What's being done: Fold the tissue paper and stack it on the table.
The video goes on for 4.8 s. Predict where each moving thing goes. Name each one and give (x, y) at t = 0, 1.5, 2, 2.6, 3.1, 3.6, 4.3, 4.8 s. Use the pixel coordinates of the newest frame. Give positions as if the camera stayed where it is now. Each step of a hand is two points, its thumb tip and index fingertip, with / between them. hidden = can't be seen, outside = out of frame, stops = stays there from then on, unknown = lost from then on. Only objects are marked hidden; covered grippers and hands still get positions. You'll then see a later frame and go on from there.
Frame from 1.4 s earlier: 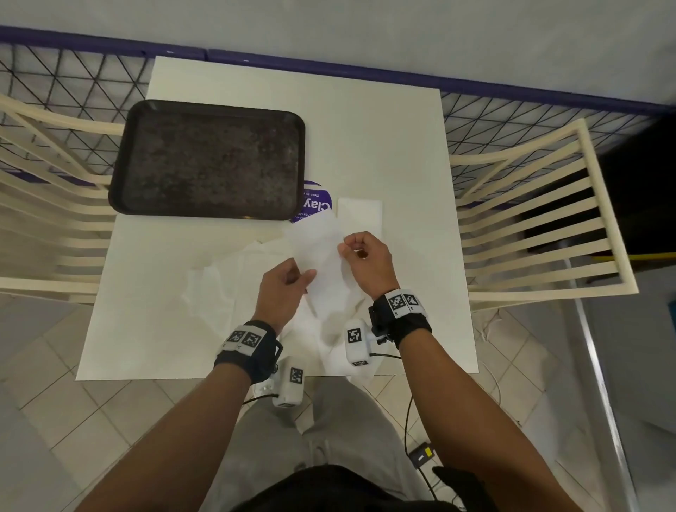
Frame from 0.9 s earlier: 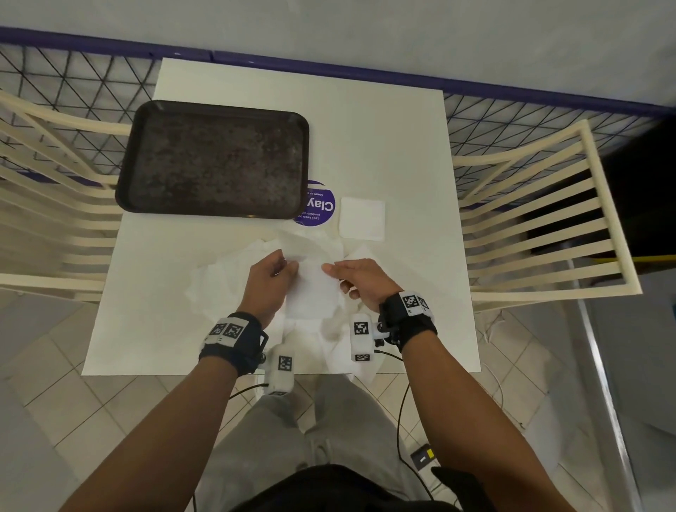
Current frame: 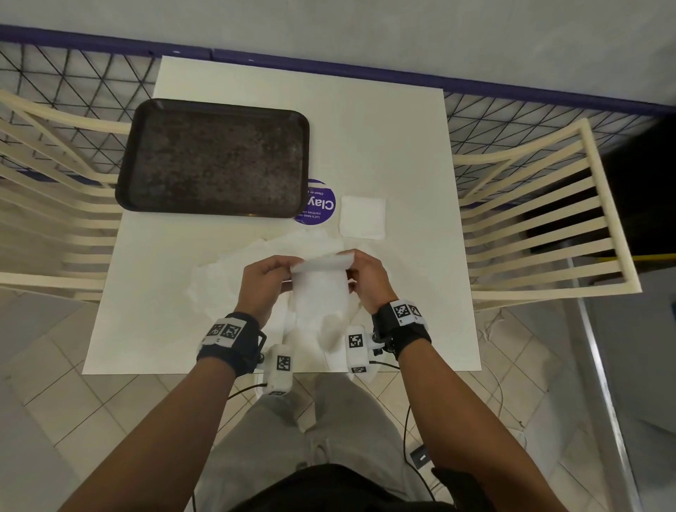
white tissue sheet: (320, 283) (309, 290) (309, 282) (362, 211) stops
white tissue sheet: hidden hidden hidden (375, 319) (375, 319) (375, 319) (373, 300) (361, 275)
left hand: (286, 278)/(302, 267) (281, 264)/(283, 264) (279, 257)/(281, 256) (303, 290)/(311, 293) (305, 282)/(314, 284) (331, 279)/(333, 272) (352, 273)/(350, 278) (347, 264)/(336, 275)
right hand: (345, 265)/(334, 263) (329, 269)/(326, 268) (322, 290)/(330, 297) (376, 222)/(377, 223) (379, 237)/(379, 237) (391, 313)/(418, 308) (397, 285)/(400, 287) (377, 269)/(379, 274)

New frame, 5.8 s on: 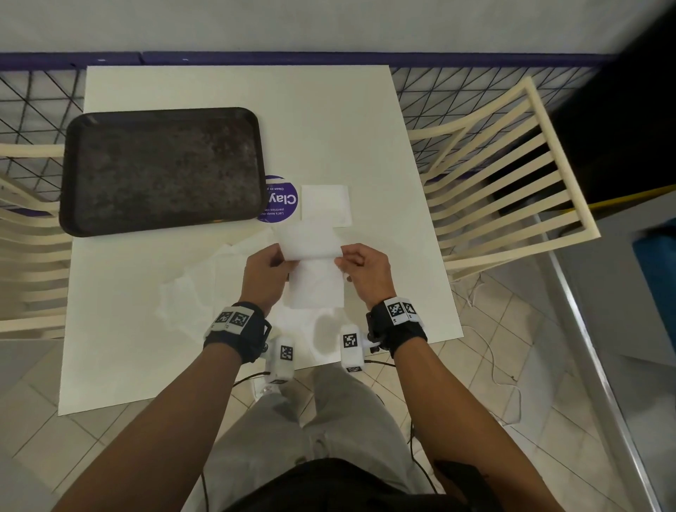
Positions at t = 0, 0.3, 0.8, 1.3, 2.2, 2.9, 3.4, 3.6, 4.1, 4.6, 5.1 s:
white tissue sheet: (314, 264) (316, 278) (316, 280) (305, 284) (303, 265) (325, 201) stops
white tissue sheet: hidden hidden hidden hidden hidden hidden (324, 273) (324, 273) (323, 282) (322, 286) (316, 287)
left hand: (293, 260)/(300, 255) (286, 266)/(302, 261) (294, 254)/(294, 253) (292, 259)/(294, 259) (275, 246)/(274, 244) (267, 266)/(273, 269) (296, 264)/(291, 261) (301, 262)/(296, 265) (303, 264)/(297, 266) (310, 268)/(304, 269) (301, 267)/(292, 270)
right hand: (338, 263)/(339, 253) (350, 262)/(336, 262) (336, 261)/(335, 250) (308, 257)/(307, 260) (323, 265)/(322, 265) (343, 204)/(343, 202) (354, 237)/(348, 233) (360, 263)/(353, 272) (344, 287)/(343, 292) (334, 291)/(337, 294) (340, 296)/(340, 299)

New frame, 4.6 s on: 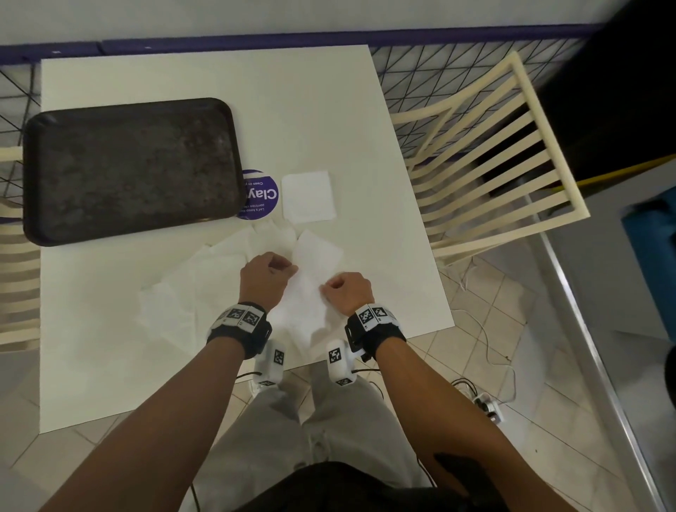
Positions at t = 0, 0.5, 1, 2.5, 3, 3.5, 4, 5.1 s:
white tissue sheet: (307, 283) (301, 285) (285, 277) (270, 275) (269, 270) (270, 269) (292, 209) (307, 197)
white tissue sheet: hidden hidden hidden hidden hidden hidden (292, 284) (302, 276)
left hand: (294, 266)/(288, 267) (284, 265)/(275, 269) (261, 255)/(261, 256) (249, 252)/(253, 248) (245, 252)/(249, 251) (231, 251)/(238, 248) (240, 253)/(248, 255) (288, 257)/(284, 262)
right hand: (321, 287)/(324, 290) (327, 292)/(327, 295) (320, 267)/(322, 258) (281, 256)/(285, 245) (283, 247)/(284, 250) (281, 253)/(289, 251) (310, 217)/(312, 222) (328, 264)/(323, 262)

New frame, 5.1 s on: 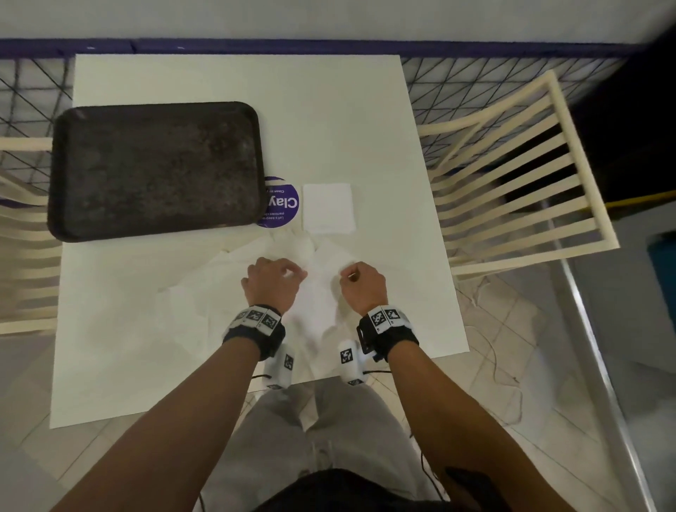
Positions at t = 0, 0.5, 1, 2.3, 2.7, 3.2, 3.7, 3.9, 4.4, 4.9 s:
white tissue sheet: (319, 290) (296, 291) (284, 293) (283, 291) (285, 292) (292, 257) (326, 207) stops
left hand: (306, 269)/(301, 274) (277, 257)/(276, 260) (268, 263)/(265, 249) (260, 266)/(260, 269) (255, 264)/(260, 264) (257, 253)/(262, 256) (267, 293)/(272, 294) (265, 295)/(267, 296) (277, 292)/(269, 293) (270, 293)/(269, 299)
right hand: (345, 279)/(340, 276) (320, 269)/(329, 251) (304, 275)/(305, 262) (299, 262)/(298, 265) (305, 262)/(305, 261) (315, 261)/(318, 266) (342, 205)/(347, 204) (346, 218)/(352, 211) (308, 287)/(321, 284) (325, 286)/(330, 285)

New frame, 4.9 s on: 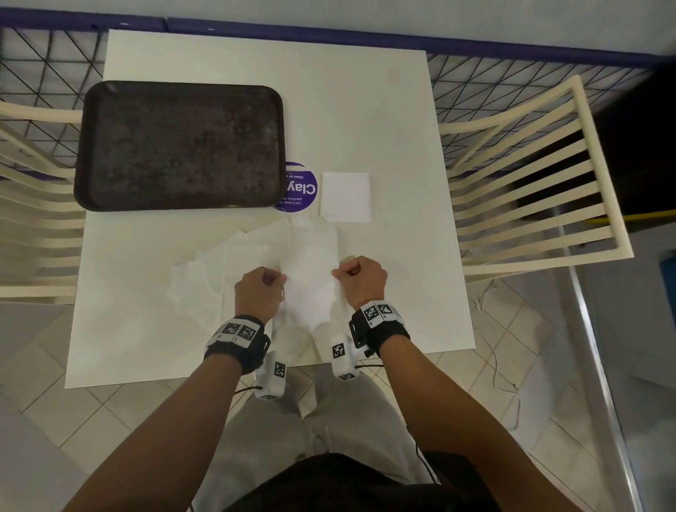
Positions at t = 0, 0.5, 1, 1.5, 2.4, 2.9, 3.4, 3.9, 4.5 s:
white tissue sheet: (312, 274) (319, 277) (320, 279) (319, 277) (325, 264) (312, 273) (308, 280) (306, 274) (304, 287)
left hand: (283, 275)/(283, 281) (291, 272)/(289, 271) (296, 270)/(296, 274) (296, 273)/(296, 272) (301, 258)/(304, 266) (293, 268)/(294, 261) (283, 272)/(289, 270) (281, 266)/(287, 262) (275, 263)/(286, 264)
right hand: (337, 273)/(343, 272) (347, 273)/(346, 273) (343, 273)/(344, 271) (345, 271)/(343, 268) (341, 259)/(343, 257) (339, 265)/(341, 263) (325, 271)/(325, 272) (330, 269)/(329, 263) (329, 271)/(329, 261)

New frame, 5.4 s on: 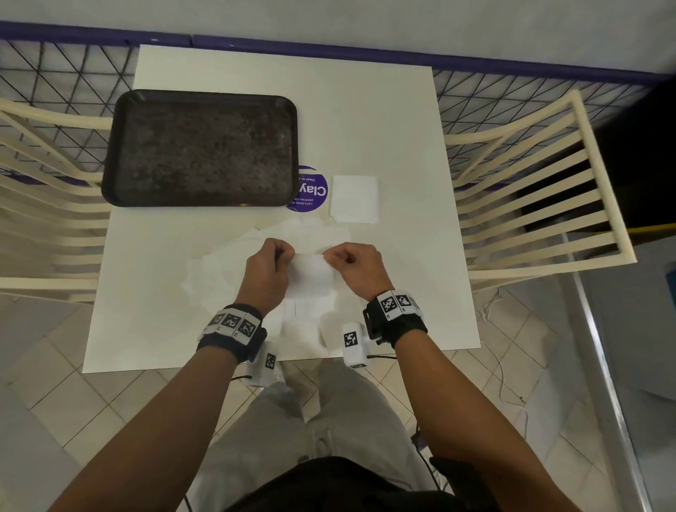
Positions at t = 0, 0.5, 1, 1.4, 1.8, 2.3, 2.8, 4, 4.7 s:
white tissue sheet: (309, 277) (309, 267) (351, 196) stops
left hand: (285, 252)/(290, 252) (280, 239)/(284, 239) (293, 262)/(297, 266) (293, 263)/(297, 270) (308, 264)/(303, 270) (308, 265)/(306, 268) (305, 270)/(307, 273) (303, 255)/(307, 249) (302, 249)/(305, 248)
right hand: (325, 255)/(324, 258) (323, 268)/(325, 265) (368, 203)/(368, 197) (368, 199)/(381, 197) (349, 254)/(352, 262) (345, 269)/(356, 277) (347, 270)/(349, 267) (348, 258)/(348, 252) (342, 262)/(345, 248)

